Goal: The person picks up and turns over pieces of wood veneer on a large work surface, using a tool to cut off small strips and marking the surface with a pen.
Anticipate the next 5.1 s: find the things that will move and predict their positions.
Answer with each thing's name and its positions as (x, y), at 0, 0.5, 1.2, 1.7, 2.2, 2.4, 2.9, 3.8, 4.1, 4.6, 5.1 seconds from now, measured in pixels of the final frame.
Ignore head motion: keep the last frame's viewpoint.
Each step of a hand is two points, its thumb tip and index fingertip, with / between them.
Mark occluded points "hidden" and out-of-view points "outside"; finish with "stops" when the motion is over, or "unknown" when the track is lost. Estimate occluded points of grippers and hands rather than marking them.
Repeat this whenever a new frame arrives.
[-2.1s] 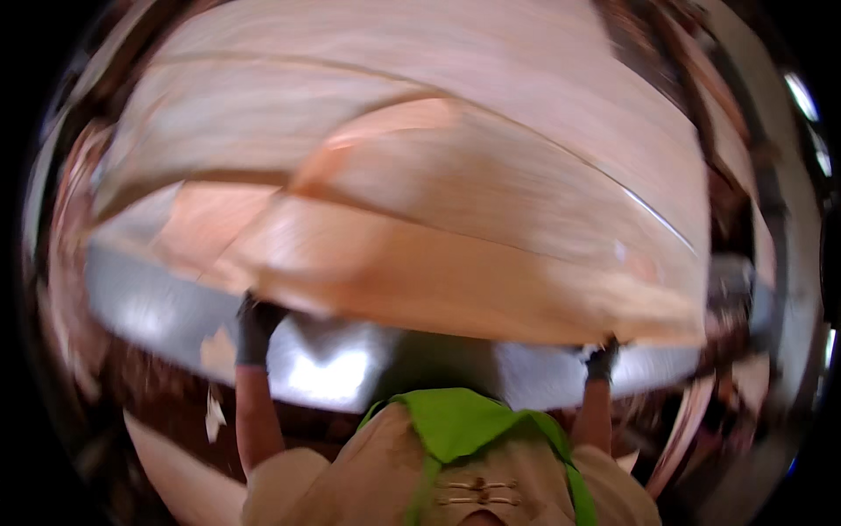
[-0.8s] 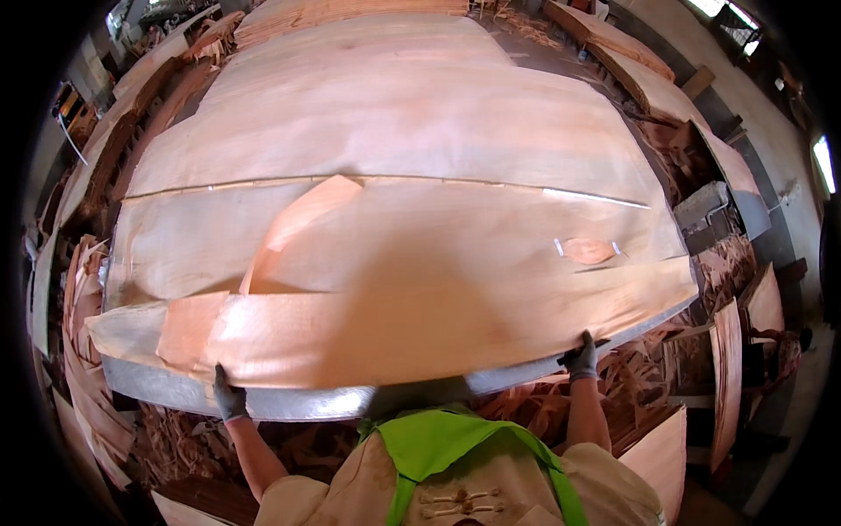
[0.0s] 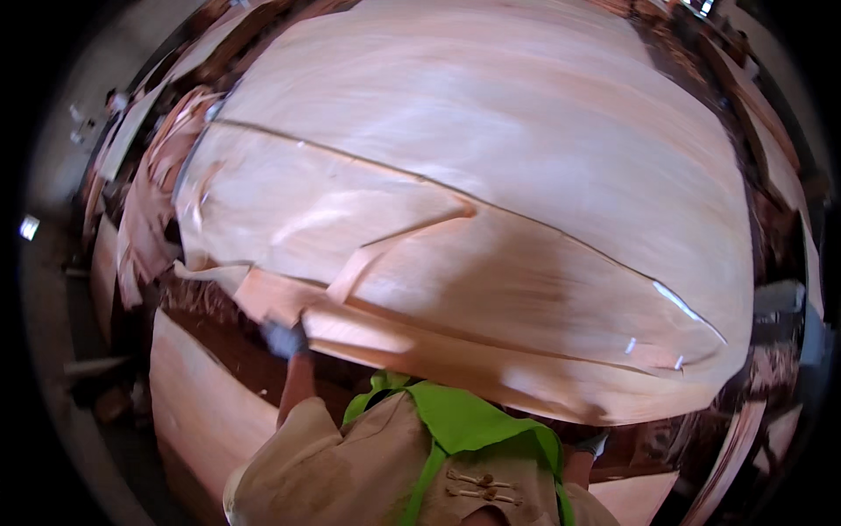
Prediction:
large wood veneer sheet: (434, 263) (436, 190) (436, 190) (436, 190) (283, 158) (277, 157) (284, 155) (295, 164) (282, 155) (184, 101) (184, 101)
reddish veneer patch strip: (361, 256) (354, 246) (198, 364) (188, 247) (190, 178) (203, 161) (209, 142) (158, 162) (137, 122) (184, 153) (205, 124)
black-handled knife: (598, 384) (597, 320) (315, 179) (343, 222) hidden hidden hidden hidden (359, 274) (214, 148) (248, 111)
left hand: (314, 312)/(288, 313) (350, 265)/(349, 254) (224, 388)/(222, 383) (198, 264)/(200, 263) (198, 178)/(199, 180) (210, 158)/(211, 157) (214, 142)/(216, 144) (151, 176)/(153, 170) (132, 145)/(131, 135) (212, 147)/(216, 142) (205, 130)/(207, 126)
right hand: (602, 423)/(596, 418) (583, 322)/(583, 320) (317, 185)/(316, 178) (340, 224)/(339, 229) (358, 250)/(354, 253) (353, 254)/(349, 258) (347, 281)/(340, 286) (374, 301)/(371, 304) (358, 263)/(361, 264) (218, 147)/(215, 136) (245, 116)/(249, 113)

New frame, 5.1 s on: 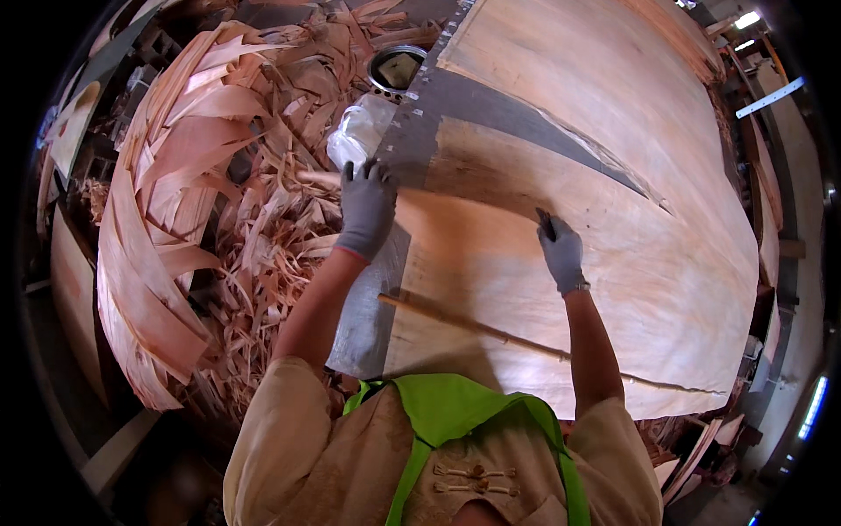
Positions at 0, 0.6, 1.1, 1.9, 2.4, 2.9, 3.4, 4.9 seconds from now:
reddish veneer patch strip: (453, 221) (468, 183) (451, 180) (479, 186) (457, 173) (451, 172) (452, 174) (458, 177)
black-handled knife: (545, 221) (531, 171) (460, 160) (555, 225) (437, 202) (434, 200) (477, 197) (589, 237)
left hand: (396, 197)/(395, 184) (446, 200)/(436, 168) (432, 177)/(434, 162) (432, 176)/(437, 162) (416, 178)/(430, 169) (418, 186)/(428, 174) (433, 206)/(446, 190) (429, 198)/(443, 183)
right hand: (540, 231)/(545, 226) (529, 177)/(535, 172) (471, 170)/(470, 166) (559, 233)/(564, 232) (450, 208)/(455, 206) (456, 199)/(459, 198) (493, 200)/(498, 195) (589, 238)/(591, 241)

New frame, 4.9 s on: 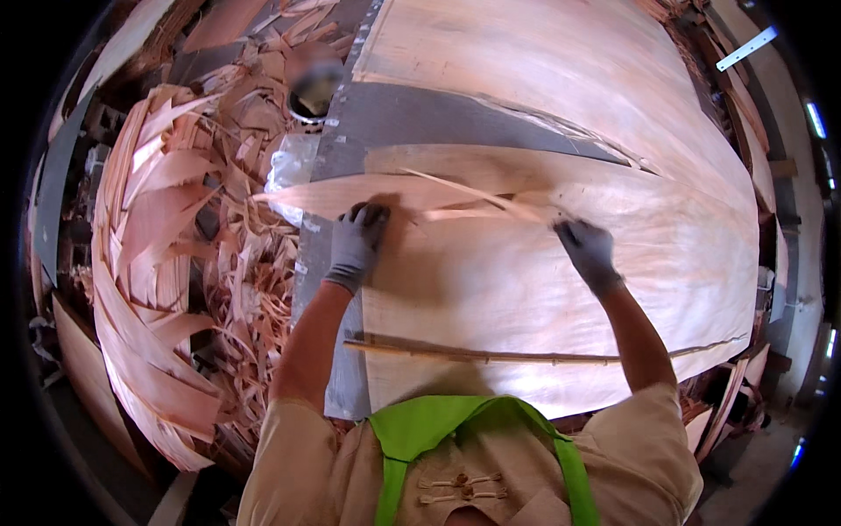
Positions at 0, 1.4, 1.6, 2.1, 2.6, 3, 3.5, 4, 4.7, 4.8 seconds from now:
reddish veneer patch strip: (401, 197) (403, 201) (401, 198) (404, 198) (390, 194) (385, 193) (390, 205) (422, 223) stops
black-handled knife: (562, 229) (501, 224) (482, 264) (492, 223) (441, 242) (419, 350) (760, 237) hidden (747, 229) (748, 234)
long white tape strip: hidden hidden hidden hidden hidden hidden (766, 109) (733, 58) (650, 258) (638, 258)
short white tape piece: hidden hidden hidden hidden hidden hidden hidden hidden (737, 174) (721, 170)
left hand: (376, 228)/(386, 208) (383, 229)/(392, 207) (383, 230)/(392, 209) (382, 227)/(392, 208) (385, 219)/(388, 206) (387, 217)/(389, 205) (373, 193)/(390, 179) (647, 99)/(660, 68) (803, 179)/(792, 174) (807, 164)/(790, 159)
right hand: (562, 230)/(565, 233) (502, 237)/(510, 230) (483, 282)/(486, 275) (501, 233)/(508, 226) (454, 254)/(453, 248) (439, 346)/(440, 345) (749, 215)/(739, 196) unknown

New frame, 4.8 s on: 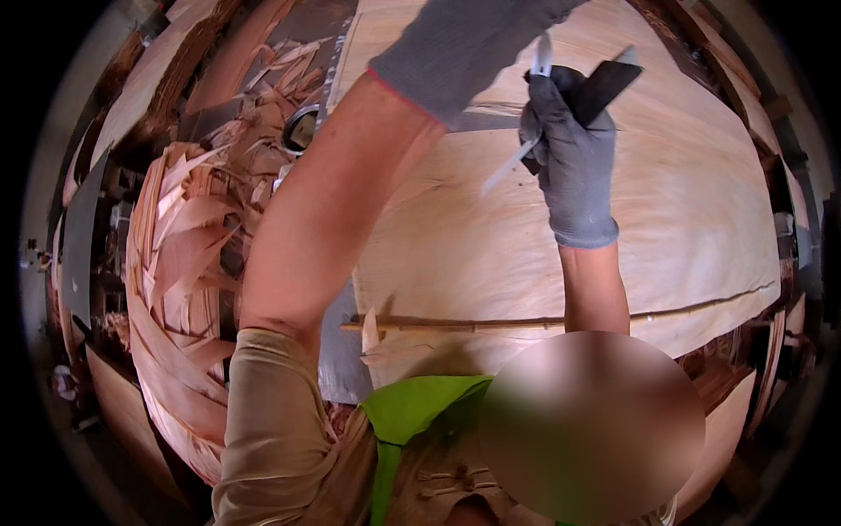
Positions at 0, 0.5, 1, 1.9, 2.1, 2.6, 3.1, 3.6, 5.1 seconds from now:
reddish veneer patch strip: (368, 200) (355, 201) (352, 205) (342, 200) (344, 205) (342, 205) (349, 202) stops
black-handled knife: (602, 89) (491, 198) (471, 197) (385, 185) (386, 189) (392, 210) (499, 297) (532, 331) (364, 197)
long white tape strip: (513, 160) (467, 211) (456, 229) (366, 193) (367, 198) (358, 192) (353, 182) (354, 198) (354, 198)
short white tape piece: (543, 55) (452, 181) (444, 201) (431, 183) stops
left hand: outside (414, 193)/(424, 185) (430, 201)/(446, 192) (354, 195)/(359, 173) (359, 194)/(369, 180) (364, 189)/(370, 175) (395, 211)/(375, 185) (370, 311)/(363, 302) (353, 198)/(347, 179)
right hand: (540, 83)/(531, 79) (470, 205)/(467, 209) (456, 208)/(457, 215) (366, 191)/(369, 199) (370, 198)/(373, 207) (383, 227)/(395, 230) (483, 311)/(488, 316) (520, 344)/(519, 346) (361, 206)/(373, 200)

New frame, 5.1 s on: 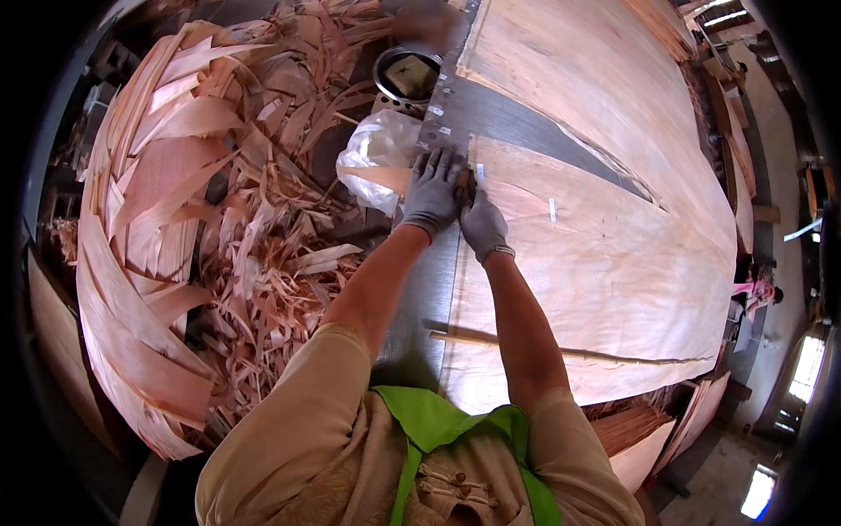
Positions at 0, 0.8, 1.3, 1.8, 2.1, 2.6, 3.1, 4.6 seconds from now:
black-handled knife: (470, 188) (468, 225) (485, 253) (495, 172) (474, 167) (474, 160) (470, 160) (491, 356)
long bamboo stick: (585, 354) (585, 354) (585, 354) (585, 354) (585, 354) (585, 354) (585, 354) (604, 358)
pointed veneer offcut: (384, 178) (384, 178) (384, 178) (433, 187) (430, 186) (218, 207) hidden hidden
left hand: (463, 186)/(460, 160) (466, 209)/(474, 185) (441, 195)/(447, 166) (408, 171)/(411, 162) (390, 163)/(389, 161) (386, 214)/(373, 174) (349, 235)/(346, 224) (355, 210)/(366, 171)
right hand: (469, 198)/(476, 195) (467, 237)/(478, 213) (482, 273)/(484, 265) (498, 188)/(505, 179) (477, 174)/(488, 163) (487, 175)/(495, 159) (484, 174)/(493, 164) (489, 341)/(487, 346)

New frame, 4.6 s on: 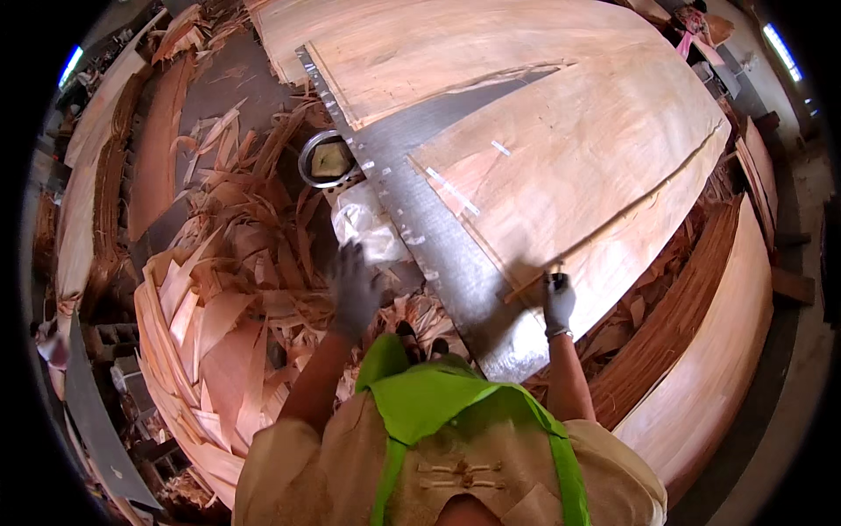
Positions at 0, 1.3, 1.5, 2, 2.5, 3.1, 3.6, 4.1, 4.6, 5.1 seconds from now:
large wood veneer sheet: (585, 178) (585, 178) (580, 160) (594, 159) (607, 142) (630, 194) (655, 223) (623, 230) (620, 228) (609, 225)
black-handled knife: (557, 279) (546, 301) (546, 301) (553, 307) (544, 332) (498, 306) (538, 312) (578, 318) (576, 300) (566, 295)
long bamboo stick: (637, 204) (643, 197) (644, 197) (654, 190) (655, 201) (514, 298) (505, 306) (496, 314) stops
left hand: (381, 274)/(363, 245) (411, 183)/(416, 186) (421, 176)/(426, 179) (452, 172)/(454, 174) (444, 150)/(444, 148) (621, 309)/(619, 300) (574, 336)/(579, 329) (562, 258)/(570, 253) (575, 249)/(582, 245) (584, 266)/(598, 256)
right hand: (545, 270)/(548, 275) (535, 307)/(536, 311) (536, 305)/(536, 309) (542, 307)/(539, 309) (530, 323)/(527, 328) (496, 312)/(491, 313) (485, 302)/(483, 293) (560, 318)/(571, 326) (565, 304)/(563, 309) (556, 287)/(549, 306)

